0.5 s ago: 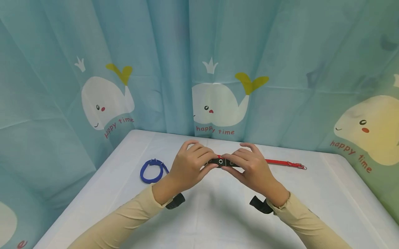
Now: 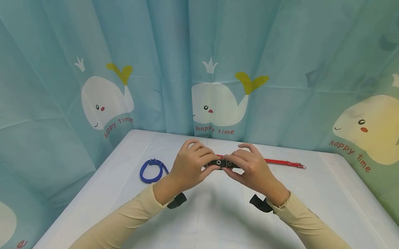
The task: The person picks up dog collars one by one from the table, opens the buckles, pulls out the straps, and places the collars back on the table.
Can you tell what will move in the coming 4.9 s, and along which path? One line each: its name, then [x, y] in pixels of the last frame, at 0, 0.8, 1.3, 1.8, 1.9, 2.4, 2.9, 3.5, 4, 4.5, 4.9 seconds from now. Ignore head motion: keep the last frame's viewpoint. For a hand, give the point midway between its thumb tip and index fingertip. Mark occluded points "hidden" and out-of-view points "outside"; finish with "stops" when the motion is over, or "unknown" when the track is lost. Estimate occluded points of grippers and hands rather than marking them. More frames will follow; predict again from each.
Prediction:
left hand: [219, 163] [216, 161] [216, 162] [218, 160] [220, 162] [220, 163] [224, 163] [228, 170] [213, 160] [213, 162] [218, 163]

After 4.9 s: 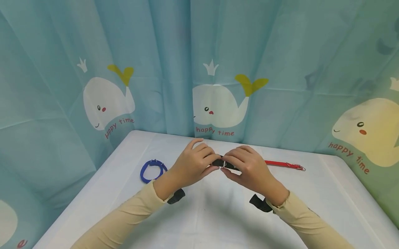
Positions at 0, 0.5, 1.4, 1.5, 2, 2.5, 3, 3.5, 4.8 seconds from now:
black dog collar: [222, 163] [224, 164] [220, 167] [219, 168] [214, 166] [215, 167] [219, 166] [214, 163] [213, 169]
right hand: [222, 165] [225, 166] [225, 170] [225, 170] [232, 163] [231, 161] [229, 158] [235, 159] [236, 162]

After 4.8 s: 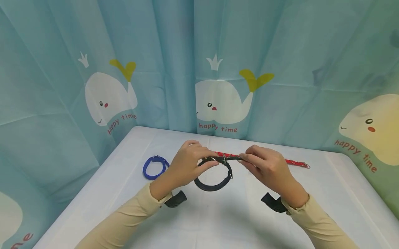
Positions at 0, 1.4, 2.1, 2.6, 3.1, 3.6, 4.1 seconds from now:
black dog collar: [216, 167] [220, 169] [224, 168] [223, 167] [220, 163] stops
left hand: [218, 162] [224, 169] [225, 169] [220, 166] [217, 163] [219, 163] [222, 164]
right hand: [239, 161] [230, 171] [233, 163] [228, 170] [233, 167] [228, 167] [227, 165]

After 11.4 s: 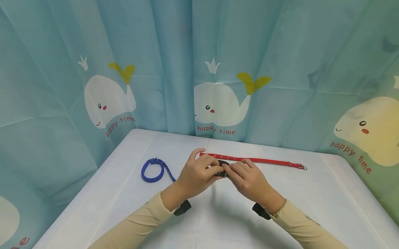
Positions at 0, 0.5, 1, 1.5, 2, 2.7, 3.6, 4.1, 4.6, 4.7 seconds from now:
black dog collar: [222, 169] [221, 172] [222, 170] [222, 168] [223, 170] [226, 173] [223, 170] [216, 190] [217, 197] [218, 189]
left hand: [222, 174] [219, 177] [220, 180] [219, 183] [221, 183] [217, 175] [208, 174] [201, 151] [229, 188] [226, 185]
right hand: [224, 171] [224, 176] [225, 175] [225, 176] [226, 176] [232, 177] [235, 169] [236, 173] [242, 164] [244, 163]

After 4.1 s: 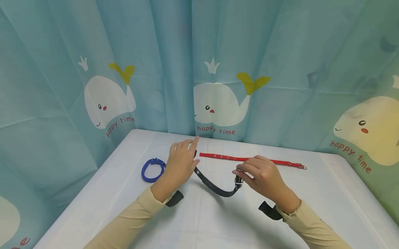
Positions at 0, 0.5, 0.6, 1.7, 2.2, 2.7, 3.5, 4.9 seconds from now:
black dog collar: [216, 190] [217, 196] [218, 188] [233, 165] [256, 166] stops
blue dog collar: [153, 170] [153, 170] [153, 170] [153, 170] [153, 170] [153, 170] [153, 170] [201, 169]
left hand: [201, 151] [229, 188] [226, 185] [200, 173] [207, 167] [202, 161] [145, 162] [199, 164]
right hand: [236, 172] [242, 163] [244, 163] [286, 166] [304, 174] [301, 174] [197, 157] [207, 165]

